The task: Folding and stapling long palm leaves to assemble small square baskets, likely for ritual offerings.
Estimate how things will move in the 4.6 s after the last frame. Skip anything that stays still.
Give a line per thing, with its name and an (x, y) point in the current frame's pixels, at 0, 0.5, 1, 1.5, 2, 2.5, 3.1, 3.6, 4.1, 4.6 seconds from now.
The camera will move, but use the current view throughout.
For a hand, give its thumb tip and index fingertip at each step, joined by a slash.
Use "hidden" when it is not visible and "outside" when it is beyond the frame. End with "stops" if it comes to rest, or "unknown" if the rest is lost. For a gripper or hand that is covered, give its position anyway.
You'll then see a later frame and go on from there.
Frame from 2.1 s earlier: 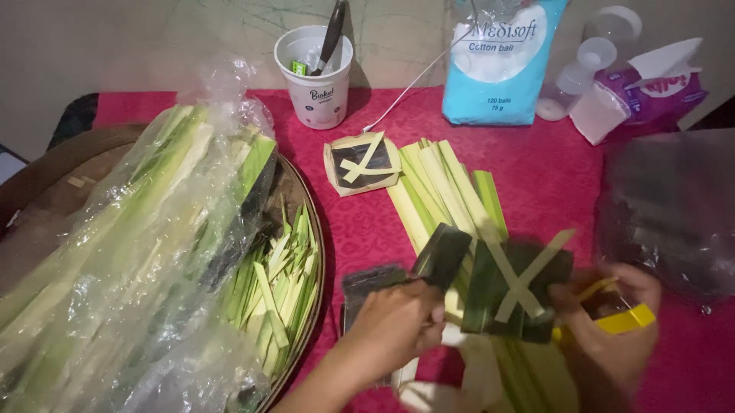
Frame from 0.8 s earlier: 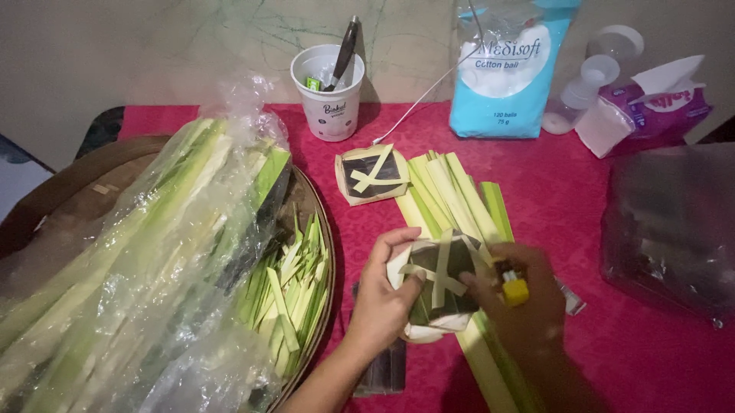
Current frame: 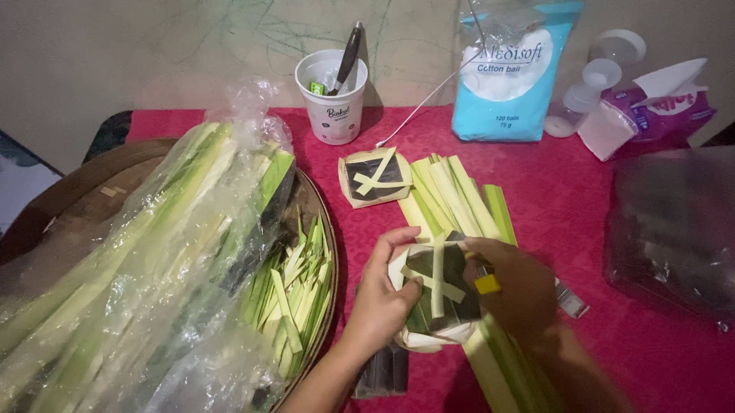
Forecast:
yellow stapler: (485, 279) (476, 261) (488, 249) (516, 228) (498, 249) (494, 247) (471, 251) (478, 244) (427, 271) (413, 142)
dark leaf square with pale cross: (438, 285) (440, 284) (439, 292) (445, 257) (447, 243) (430, 236) (447, 248) (427, 264) (379, 206) (354, 175)
folded palm leaf basket frame: (434, 304) (435, 302) (439, 305) (448, 267) (441, 252) (427, 244) (441, 253) (425, 271) (418, 276) (355, 175)
left hand: (420, 284)/(418, 233) (415, 287)/(417, 234) (417, 290)/(418, 233) (424, 274)/(414, 237) (410, 262)/(409, 235) (398, 253)/(395, 228) (408, 262)/(411, 235) (385, 247)/(388, 238) (409, 271)/(403, 257) (424, 274)/(418, 246)
right hand: (471, 271)/(469, 245) (460, 267)/(467, 237) (463, 253)/(482, 223) (474, 239)/(500, 206) (470, 252)/(480, 231) (476, 251)/(480, 219) (457, 256)/(450, 258) (451, 256)/(473, 203) (430, 280)/(417, 246) (395, 141)/(412, 147)

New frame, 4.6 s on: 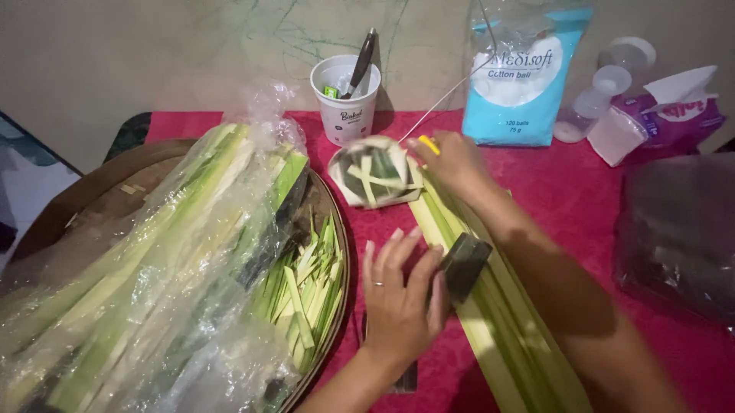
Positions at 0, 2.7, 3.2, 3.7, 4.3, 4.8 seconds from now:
yellow stapler: (427, 146) (380, 316) (392, 227) (421, 194) (438, 232) (440, 241)
dark leaf square with pale cross: (374, 174) (440, 122) stops
folded palm leaf basket frame: (373, 176) (435, 125) stops
dark green leaf piece: (465, 266) (465, 266) (465, 266) (465, 266) (508, 222) (512, 191)
left hand: (438, 273)/(433, 245) (406, 310)/(369, 273) (418, 225)/(383, 189) (441, 201)/(422, 181) (433, 249)/(424, 218) (441, 256)/(426, 214)

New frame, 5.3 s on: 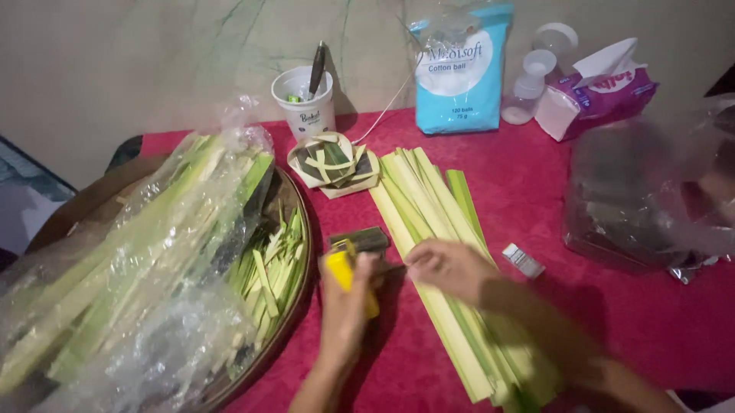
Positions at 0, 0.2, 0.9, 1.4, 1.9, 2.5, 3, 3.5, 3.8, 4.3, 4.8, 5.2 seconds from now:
yellow stapler: (345, 270) (410, 265) (429, 242) (433, 221) (412, 240) (395, 215) (403, 205) (426, 182) (410, 206) (400, 193) (381, 214) (383, 219)
long pale palm leaf strip: hidden hidden hidden (380, 296) (272, 201) (241, 243) (223, 215) (324, 165) (316, 129) (309, 94) (431, 143) (408, 126)
left hand: (367, 256)/(354, 251) (434, 265)/(401, 238) (383, 294)/(376, 276) (385, 239)/(385, 210) (340, 214)/(350, 213) (365, 224)/(368, 219) (352, 197)/(357, 200) (371, 192)/(378, 191) (383, 209)/(384, 202) (367, 212)/(368, 196) (369, 219)/(368, 197) (370, 220)/(367, 199)
right hand: (411, 277)/(407, 257) (421, 306)/(412, 247) (429, 254)/(438, 236) (401, 235)/(402, 226) (388, 247)/(402, 221) (376, 221)/(387, 203) (393, 207)/(401, 186) (397, 204)/(406, 184) (400, 213)/(403, 189) (388, 212)/(392, 169) (381, 228)/(380, 206) (379, 231)/(384, 213)

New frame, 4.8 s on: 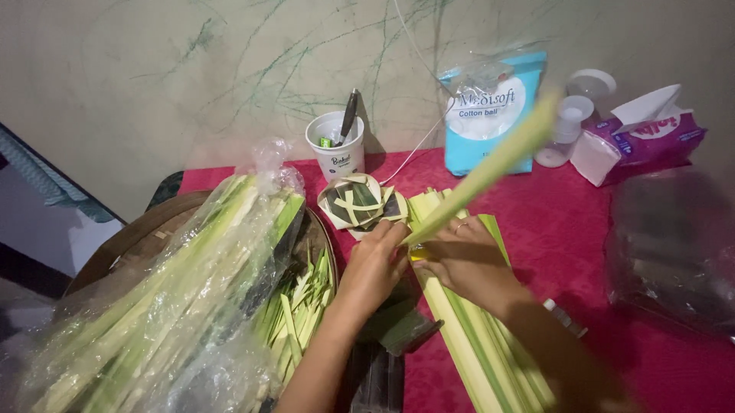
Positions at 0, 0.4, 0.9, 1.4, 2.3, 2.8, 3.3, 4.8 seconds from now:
yellow stapler: (418, 252) (419, 258) (451, 224) (468, 217) (454, 231) (432, 258) (423, 256) (450, 245)
long pale palm leaf strip: (477, 181) (452, 162) (330, 178) (347, 227) (389, 204) (424, 229) (445, 223) (398, 217)
left hand: (406, 258)/(406, 235) (406, 260)/(405, 238) (429, 254)/(404, 197) (395, 219)/(400, 218) (422, 245)/(422, 238) (407, 257)/(413, 237) (408, 259)/(408, 243) (412, 249)/(413, 243)
right hand: (418, 268)/(417, 244) (414, 271)/(420, 251) (425, 235)/(437, 215) (436, 230)/(460, 197) (433, 252)/(451, 205) (426, 275)/(422, 236) (418, 271)/(423, 249) (431, 261)/(437, 221)

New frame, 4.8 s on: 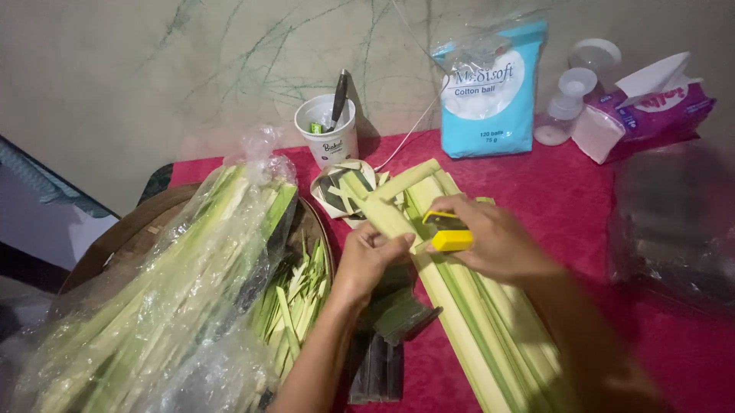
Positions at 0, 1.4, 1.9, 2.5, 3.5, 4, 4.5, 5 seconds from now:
yellow stapler: (448, 234) (434, 242) (461, 215) (448, 222) (447, 231) (435, 244) (431, 242) (447, 218)
long pale palm leaf strip: (393, 206) (415, 198) (422, 198) (409, 215) (423, 194) (434, 188) (435, 190) (409, 208)
left hand: (409, 239)/(410, 233) (406, 246)/(395, 219) (421, 250)/(401, 218) (400, 222)/(405, 220) (415, 249)/(420, 225) (406, 251)/(417, 230) (407, 251)/(417, 230) (394, 225)/(377, 191)
right hand: (428, 251)/(434, 209) (426, 259)/(422, 226) (436, 222)/(437, 214) (427, 235)/(440, 204) (429, 248)/(438, 210) (426, 266)/(425, 226) (417, 256)/(426, 230) (420, 230)/(434, 208)

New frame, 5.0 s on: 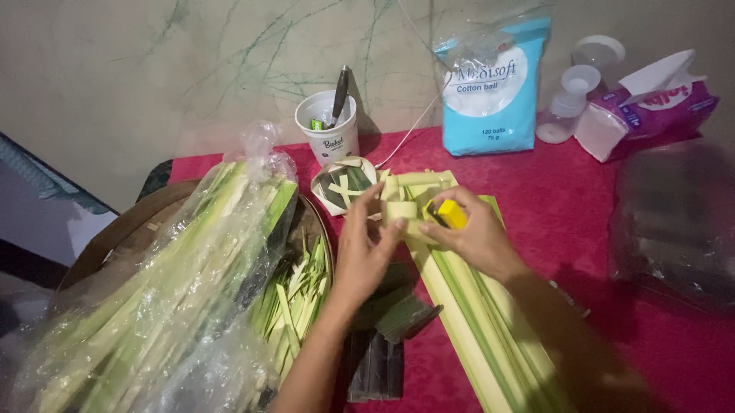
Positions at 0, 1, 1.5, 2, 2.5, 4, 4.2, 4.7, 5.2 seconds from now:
yellow stapler: (449, 215) (446, 213) (445, 240) (459, 231) (484, 233) (362, 214) (404, 226) (419, 287) (424, 252)
long pale palm leaf strip: (411, 204) (417, 183) (433, 202) (437, 204) (415, 298) stops
dark green leaf piece: (396, 279) (396, 279) (396, 279) (396, 279) (396, 279) (279, 274) (348, 263) (380, 271) (378, 270)
short pale leaf strip: hidden hidden hidden hidden hidden (333, 228) (370, 247) (378, 262) (375, 257)
left hand: (396, 221)/(379, 187) (406, 235)/(406, 227) (413, 243)/(412, 240) (415, 243)/(410, 236) (441, 341)/(414, 304) (297, 288)/(280, 261) (359, 276)/(356, 255) (380, 258)/(386, 258) (377, 259)/(383, 255)
right hand: (422, 227)/(435, 205) (443, 216)/(436, 201) (428, 257)/(422, 233) (450, 245)/(441, 223) (469, 228)/(445, 231) (336, 237)/(341, 220) (374, 244)/(380, 225) (398, 283)/(394, 265) (394, 268)/(405, 240)

